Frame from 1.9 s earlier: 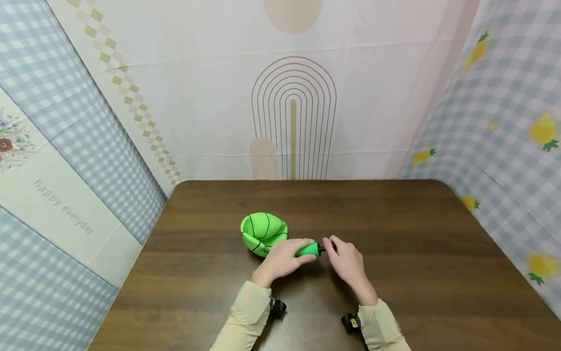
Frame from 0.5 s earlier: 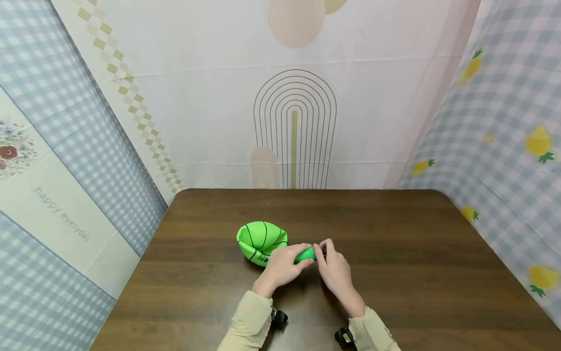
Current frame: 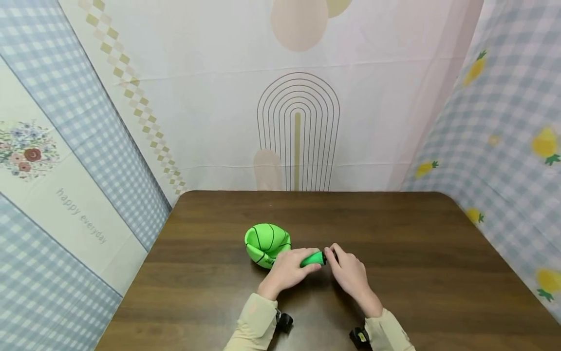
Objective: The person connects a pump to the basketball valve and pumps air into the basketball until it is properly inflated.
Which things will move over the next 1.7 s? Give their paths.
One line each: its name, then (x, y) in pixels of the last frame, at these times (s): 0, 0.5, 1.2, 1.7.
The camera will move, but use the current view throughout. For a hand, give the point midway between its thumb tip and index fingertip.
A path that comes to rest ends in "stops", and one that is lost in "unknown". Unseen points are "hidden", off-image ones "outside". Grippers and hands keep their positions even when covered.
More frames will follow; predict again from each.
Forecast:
right hand: (328, 253) (358, 243) (338, 253) (322, 256)

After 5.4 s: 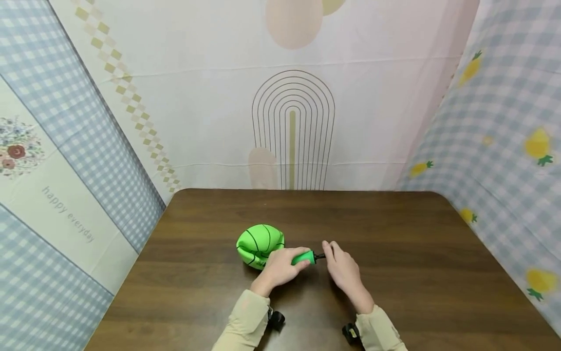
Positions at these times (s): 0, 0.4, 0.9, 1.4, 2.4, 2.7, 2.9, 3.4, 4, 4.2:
right hand: (326, 249) (317, 251) (332, 254) (355, 247) (311, 251) (317, 252) (333, 246) (347, 243) (313, 246) (314, 246)

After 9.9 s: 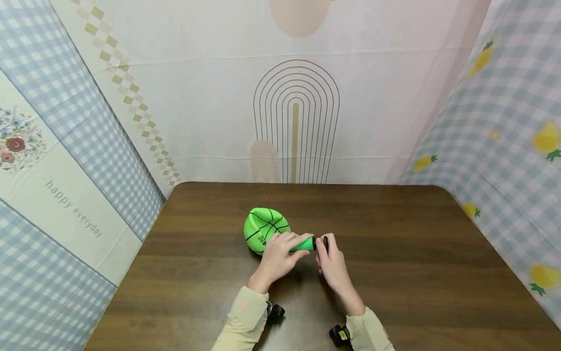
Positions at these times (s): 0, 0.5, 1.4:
right hand: (318, 241) (350, 235) (318, 242)

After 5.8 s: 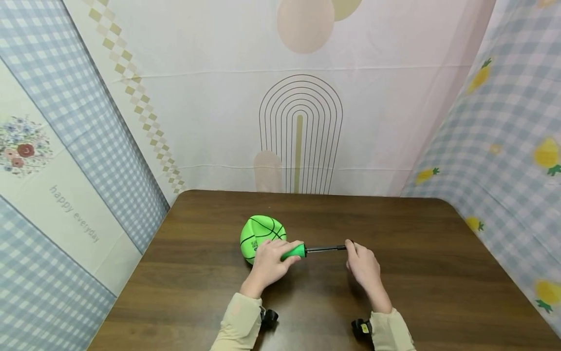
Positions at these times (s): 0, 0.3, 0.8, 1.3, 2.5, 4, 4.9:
right hand: (348, 249) (333, 247) (320, 255) (342, 248) (323, 256) (321, 256) (351, 245)

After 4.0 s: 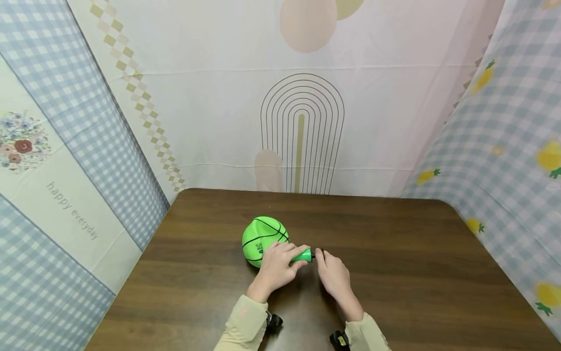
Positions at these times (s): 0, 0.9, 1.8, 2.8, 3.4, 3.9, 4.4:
green hand pump with black plunger: (303, 255) (298, 250) (301, 255) (298, 249) (297, 250) (301, 255) (299, 245)
right hand: (321, 258) (352, 247) (320, 257) (353, 248) (330, 243) (319, 256) (351, 243)

